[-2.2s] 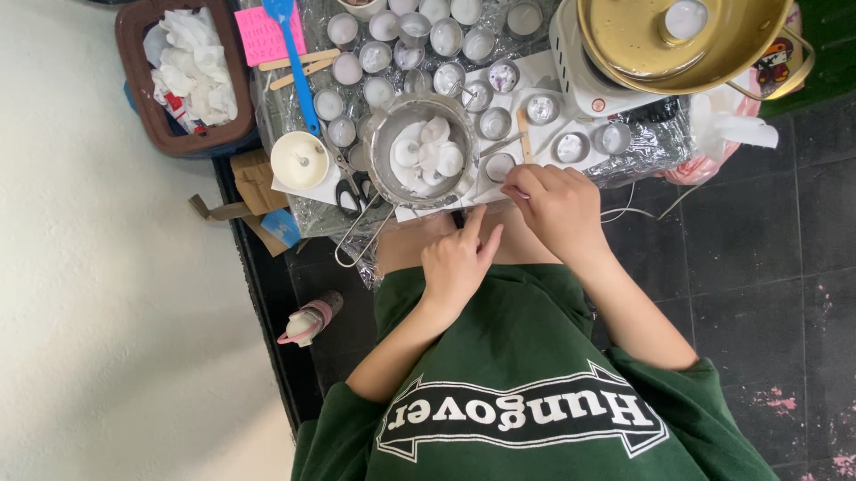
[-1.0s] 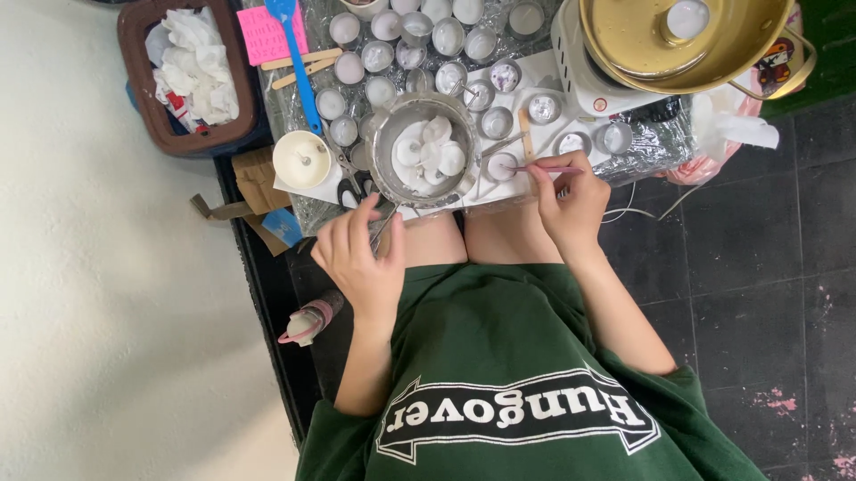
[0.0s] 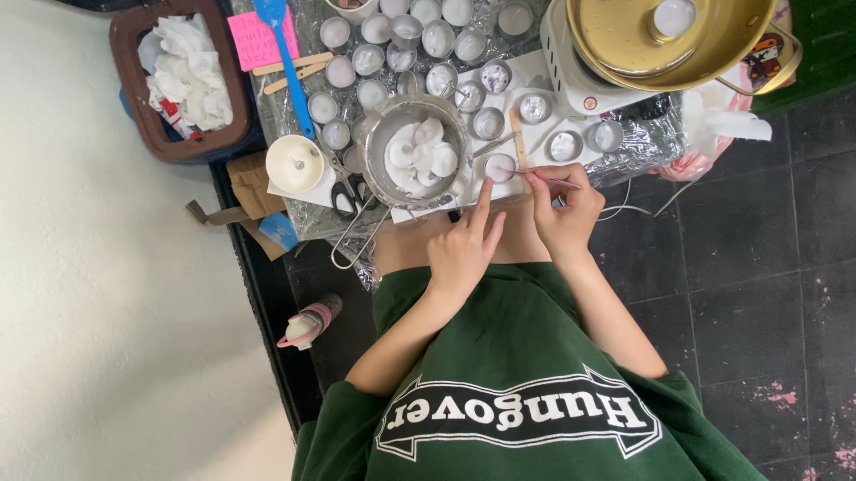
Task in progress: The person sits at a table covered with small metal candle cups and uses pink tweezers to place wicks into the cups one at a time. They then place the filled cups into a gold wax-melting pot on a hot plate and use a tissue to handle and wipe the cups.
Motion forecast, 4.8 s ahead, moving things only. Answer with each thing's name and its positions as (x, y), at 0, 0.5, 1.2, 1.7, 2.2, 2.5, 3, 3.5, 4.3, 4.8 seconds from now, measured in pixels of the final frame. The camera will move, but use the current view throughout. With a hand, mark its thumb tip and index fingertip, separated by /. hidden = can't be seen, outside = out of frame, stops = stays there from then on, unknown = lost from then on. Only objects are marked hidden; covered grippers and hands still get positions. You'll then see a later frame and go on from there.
pink tweezers: (548, 180) (550, 173) (557, 165) (492, 155) (449, 164) (467, 194) (596, 206) (679, 214) (526, 87) (473, 27)
white wax disc: (499, 167) (500, 170) (503, 166) (441, 161) (425, 165) (447, 170) stops
tealight candle in metal cup: (457, 11) (457, 11) (457, 11) (457, 11) (457, 11) (457, 11) (457, 11) (457, 11) (457, 11) (445, 27)
left hand: (501, 214)/(486, 178) (498, 215)/(486, 179) (500, 225)/(484, 188) (368, 225)/(332, 205) (374, 226)/(361, 218) (382, 226)/(366, 218) (404, 228)/(385, 213) (408, 229)/(390, 211) (402, 247)/(390, 227) (401, 251)/(388, 231)
right hand: (532, 170)/(543, 176) (539, 168)/(549, 174) (546, 162)/(554, 164) (479, 153)/(493, 153) (430, 169)/(439, 158) (443, 195)/(452, 186) (578, 203)/(596, 198) (673, 206)/(690, 204) (507, 86)/(510, 78) (462, 21)/(469, 24)

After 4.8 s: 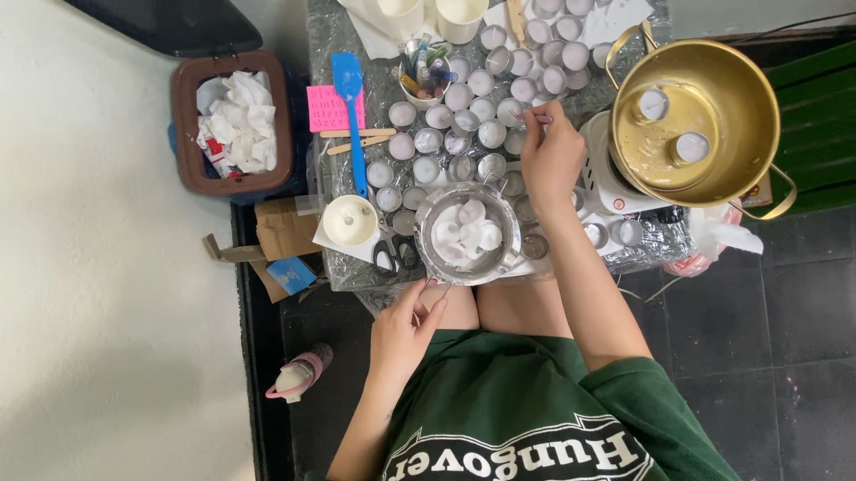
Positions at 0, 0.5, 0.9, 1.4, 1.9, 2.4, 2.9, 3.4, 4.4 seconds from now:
pink tweezers: (538, 118) (721, 180) (721, 175) (570, 170) (514, 110) (546, 117) (797, 172) (775, 109) (556, 219)
tealight candle in metal cup: (510, 112) (670, 152) (657, 162) (648, 162) stops
tealight candle in metal cup: (483, 110) (483, 110) (483, 110) (483, 110) (483, 110) (506, 101) (730, 145) (702, 109) (681, 116)
right hand: (529, 111)/(535, 115) (721, 172)/(718, 175) (712, 167)/(718, 175) (557, 158)/(563, 158) (503, 108)/(510, 110) (541, 109)/(544, 115) (795, 168)/(789, 173) (776, 108)/(772, 115) (540, 211)/(545, 203)

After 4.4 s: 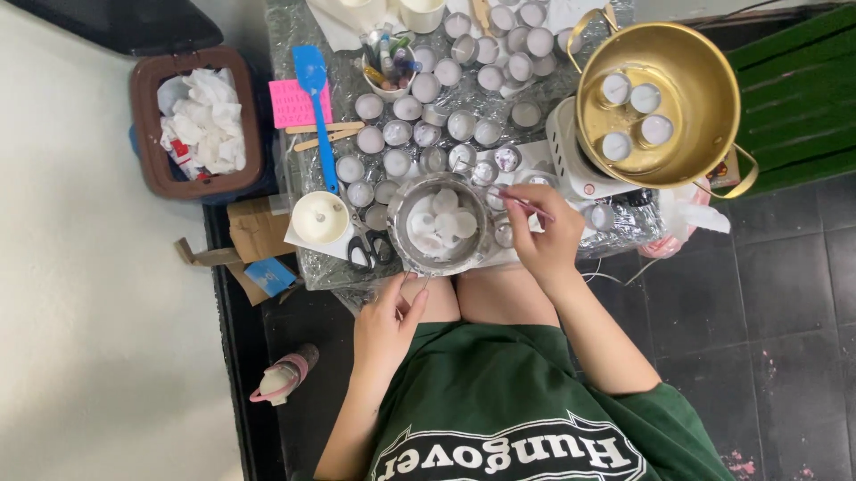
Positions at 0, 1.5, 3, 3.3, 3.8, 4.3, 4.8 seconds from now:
pink tweezers: (526, 204) (476, 127) (735, 230) (735, 198) (707, 160) (752, 167) (732, 125)
lilac tealight candle in metal cup: (425, 87) (425, 87) (668, 187) (673, 165) (645, 152) (653, 152) (653, 152)
tealight candle in metal cup: (655, 130) (655, 130) (655, 130) (655, 130) (655, 130) (655, 130) (679, 129)
right hand: (510, 197)/(515, 190) (469, 126)/(467, 120) (736, 221)/(734, 218) (735, 189)/(733, 186) (700, 154)/(700, 149) (742, 162)/(758, 165) (726, 129)/(734, 128)

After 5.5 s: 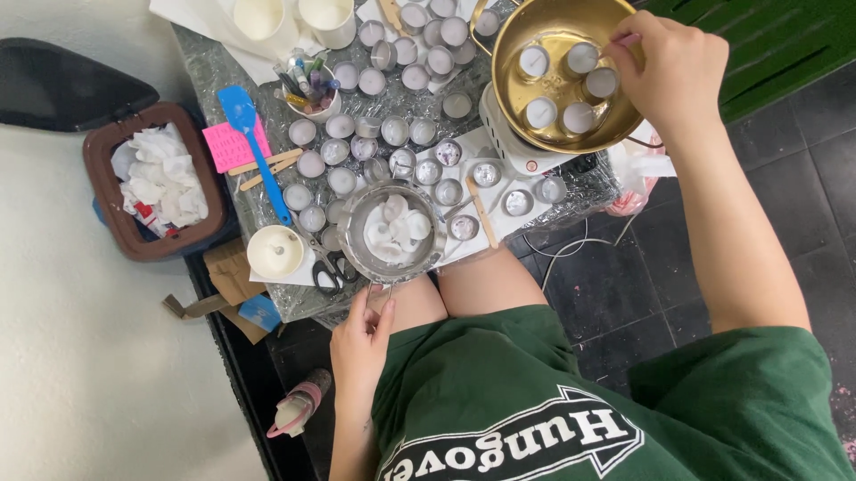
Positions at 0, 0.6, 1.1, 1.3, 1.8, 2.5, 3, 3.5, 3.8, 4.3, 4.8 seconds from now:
pink tweezers: (621, 43) (643, 184) (476, 232) (487, 217) (439, 160) (394, 126) (392, 130) (453, 171) (463, 191) (472, 218) (468, 218)
left hand: (391, 305)/(377, 288) (390, 304)/(375, 286) (396, 304)/(377, 282) (398, 304)/(376, 283) (399, 303)/(378, 280) (395, 302)/(374, 279) (397, 301)/(376, 280) (403, 299)/(390, 282) (337, 252)/(331, 249) (350, 151)/(351, 150) (350, 141)/(349, 141)
right hand: (616, 53)/(627, 48) (633, 172)/(648, 166) (464, 228)/(467, 222) (469, 216)/(469, 205) (424, 161)/(429, 153) (384, 129)/(388, 121) (388, 133)/(391, 121) (440, 172)/(447, 164) (452, 190)/(461, 182) (463, 218)/(469, 210) (460, 219)/(468, 211)

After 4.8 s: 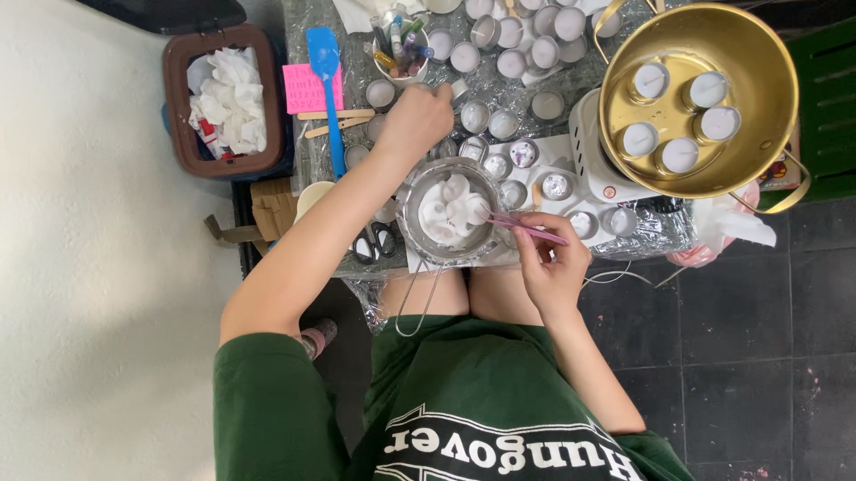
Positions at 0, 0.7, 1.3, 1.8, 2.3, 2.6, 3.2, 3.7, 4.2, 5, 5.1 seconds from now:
pink tweezers: (527, 228) (468, 195) (284, 211) (243, 170) (473, 175) (520, 207) (543, 250) (544, 254) (544, 256) outside (792, 100)
pale pink tealight candle in metal cup: (384, 129) (384, 129) (384, 129) hidden hidden hidden (649, 99) (630, 102) (613, 103) stops
left hand: (428, 116)/(427, 115) (390, 210)/(380, 197) (252, 220)/(237, 214) (249, 194)/(234, 179) (367, 132)/(365, 120) (353, 120)/(355, 120) (654, 95)/(664, 87) (612, 90)/(606, 95) (609, 114)/(623, 106) (355, 268)/(351, 258) (359, 268)/(355, 257)
right hand: (519, 227)/(529, 221) (454, 194)/(464, 186) (284, 212)/(285, 203) (241, 181)/(243, 166) (461, 176)/(469, 170) (507, 208)/(514, 202) (532, 250)/(537, 242) (534, 257)/(539, 248) (535, 257)/(540, 250) (850, 145)/outside (782, 112)/(785, 101)

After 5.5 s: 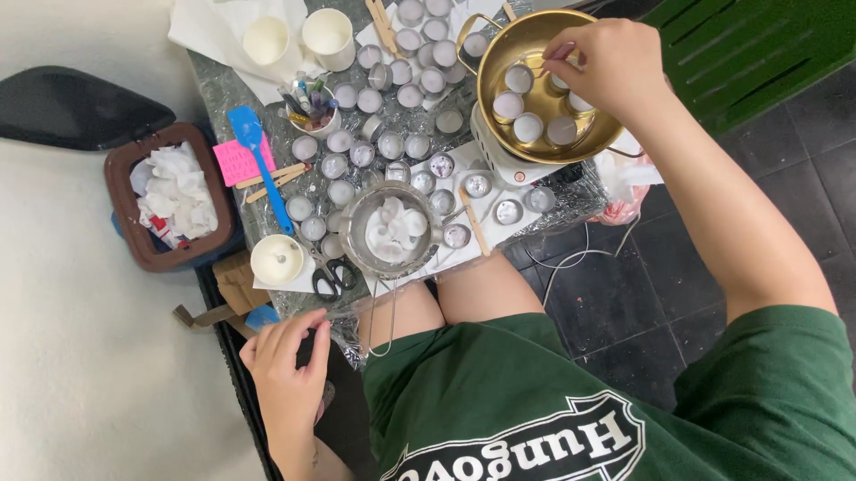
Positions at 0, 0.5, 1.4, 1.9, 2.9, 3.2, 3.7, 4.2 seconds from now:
pink tweezers: (562, 53) (578, 26) (580, 51) (556, 69) (602, 218) (529, 226) (510, 233) (482, 221)
tealight candle in metal cup: (519, 79) (532, 71) (544, 70) stops
left hand: (326, 326)/(318, 318) (327, 327)/(320, 319) (326, 328)/(319, 321) (326, 328)/(320, 320) (380, 317)/(359, 303) (401, 299)/(388, 285) (402, 298)/(388, 295) (402, 299)/(388, 298)
right hand: (550, 64)/(556, 57) (574, 45)/(576, 32) (573, 61)/(581, 52) (545, 81)/(553, 72) (589, 206)/(594, 202) (518, 225)/(528, 216) (501, 234)/(499, 224) (482, 222)/(484, 213)

